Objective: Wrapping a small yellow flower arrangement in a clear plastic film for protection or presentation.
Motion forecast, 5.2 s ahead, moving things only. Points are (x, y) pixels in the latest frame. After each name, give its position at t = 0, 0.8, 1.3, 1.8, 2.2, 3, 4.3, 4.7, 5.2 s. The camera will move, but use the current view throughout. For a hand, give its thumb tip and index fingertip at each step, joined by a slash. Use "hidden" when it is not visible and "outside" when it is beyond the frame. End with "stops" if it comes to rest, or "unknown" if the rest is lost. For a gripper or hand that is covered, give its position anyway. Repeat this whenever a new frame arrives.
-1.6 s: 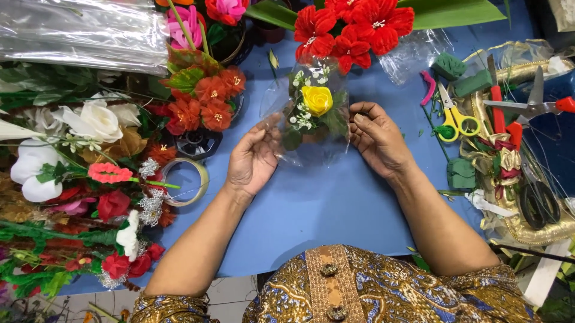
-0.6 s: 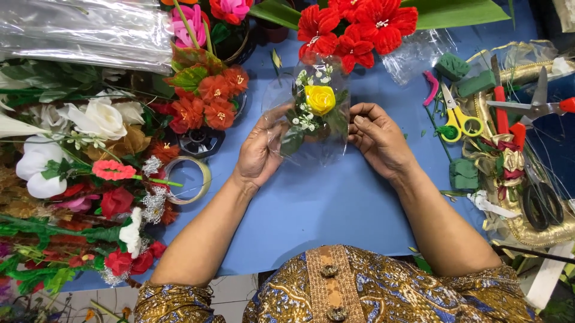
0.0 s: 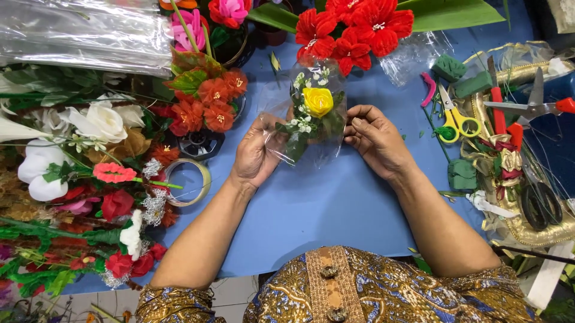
clear plastic film sleeve: (304, 115) (306, 115) (305, 114) (307, 116) (305, 122) (309, 121) (312, 123) stops
small potted yellow rose arrangement: (314, 110) (314, 110) (314, 110) (315, 110) (306, 117) (311, 124) stops
left hand: (277, 130)/(278, 122) (269, 123)/(279, 124) (275, 127)/(278, 118) (287, 140)/(285, 111) (278, 139)/(270, 106) (252, 127)/(275, 118) (271, 127)/(273, 123) (275, 130)/(279, 125) (274, 127)/(280, 120)
right hand: (355, 120)/(351, 112) (354, 120)/(350, 113) (355, 121)/(351, 112) (355, 128)/(354, 108) (350, 140)/(344, 110) (344, 120)/(338, 111) (339, 123)/(337, 110) (350, 108)/(345, 92) (341, 106)/(325, 100)

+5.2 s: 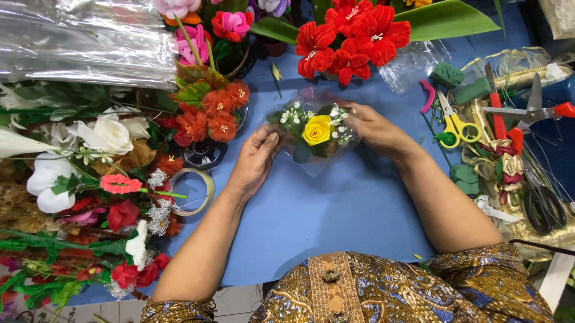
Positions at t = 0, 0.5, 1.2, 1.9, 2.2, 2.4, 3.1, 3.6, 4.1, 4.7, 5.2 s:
clear plastic film sleeve: (314, 131) (311, 143) (319, 148) (319, 146) (319, 145) (318, 145) (317, 144) (316, 143) (320, 144) (327, 132) (329, 135)
small potted yellow rose arrangement: (314, 133) (315, 149) (314, 147) (315, 147) (315, 147) (316, 146) (315, 146) (315, 146) (322, 147) (333, 133) (333, 133)
left hand: (276, 136)/(282, 129) (275, 132)/(267, 119) (271, 139)/(278, 139) (267, 131)/(277, 132) (273, 131)/(282, 130) (269, 130)/(277, 134) (270, 134)/(277, 119) (275, 144)/(276, 129) (287, 153)/(289, 139) (293, 169)/(296, 146) (255, 135)/(276, 132)
right hand: (342, 114)/(325, 108) (331, 137)/(325, 131) (346, 123)/(343, 124) (348, 119)/(344, 107) (342, 118)/(338, 102) (339, 117)/(336, 100) (346, 113)/(336, 106) (362, 167)/(350, 116) (340, 185)/(352, 105) (356, 147)/(365, 97) (364, 129)/(361, 111)

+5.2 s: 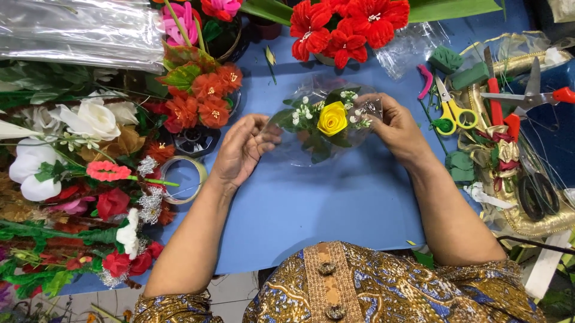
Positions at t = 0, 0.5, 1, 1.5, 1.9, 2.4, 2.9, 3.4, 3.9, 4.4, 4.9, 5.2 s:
left hand: (249, 122)/(270, 119) (274, 144)/(276, 110) (286, 152)/(297, 143) (302, 165)/(317, 159) (310, 168)/(326, 151) (317, 162)/(323, 154) (323, 159)/(323, 149) (335, 164)/(334, 158) (338, 166)/(338, 162) (336, 163)/(335, 161) stops
right hand: (362, 116)/(358, 97) (358, 120)/(356, 101) (358, 120)/(353, 106) (356, 124)/(352, 107) (384, 105)/(379, 106) (346, 160)/(343, 155) (344, 152)/(340, 151) (340, 163)/(341, 158) (345, 160)/(348, 158) stops

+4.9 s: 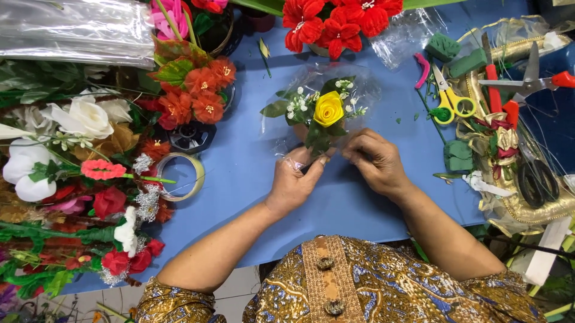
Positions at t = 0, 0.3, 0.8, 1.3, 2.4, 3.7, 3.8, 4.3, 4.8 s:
left hand: (327, 156)/(328, 156) (328, 155)/(329, 153) (328, 156)/(328, 156) (325, 154)/(327, 152) (318, 163)/(316, 159) (326, 176)/(327, 155) (326, 179)/(329, 150) (333, 175)/(332, 161) (322, 158)/(328, 153)
right hand: (344, 150)/(346, 154) (343, 149)/(344, 151) (338, 160)/(342, 150) (347, 148)/(347, 149) (366, 140)/(364, 139) (357, 147)/(355, 141) stops

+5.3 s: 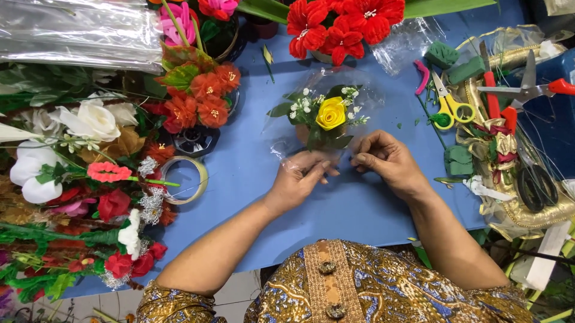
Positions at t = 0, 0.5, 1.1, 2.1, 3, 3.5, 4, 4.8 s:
left hand: (329, 163)/(336, 161) (320, 156)/(328, 151) (315, 155)/(323, 156) (305, 156)/(318, 144) (307, 153)/(321, 137) (304, 151)/(322, 130) (292, 152)/(311, 150) (295, 150)/(314, 155)
right hand: (357, 157)/(362, 152) (354, 165)/(358, 160) (350, 186)/(348, 167) (371, 112)/(377, 100) (356, 114)/(362, 104) (359, 112)/(361, 108) stops

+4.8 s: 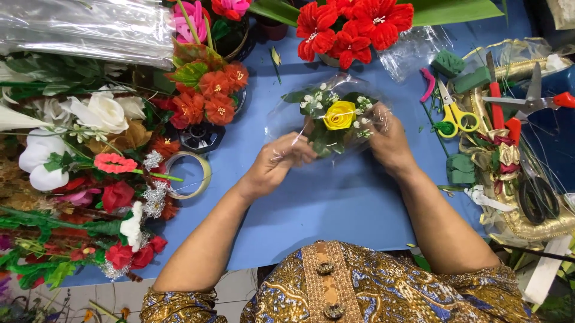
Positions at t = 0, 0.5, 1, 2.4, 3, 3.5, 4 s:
clear plastic film sleeve: (329, 119) (331, 119) (327, 117) (327, 121) (334, 124) (366, 151) (381, 182)
left hand: (298, 152)/(317, 157) (287, 130)/(294, 112) (298, 121)/(303, 99) (296, 99)/(305, 90) (268, 97)/(301, 88) (343, 164)/(353, 150) (379, 222)/(389, 195)
right hand: (362, 119)/(361, 115) (364, 122)/(362, 115) (357, 129)/(365, 107) (364, 108)/(356, 88) (375, 106)/(360, 92) (395, 98)/(380, 115) (367, 121)/(365, 120)

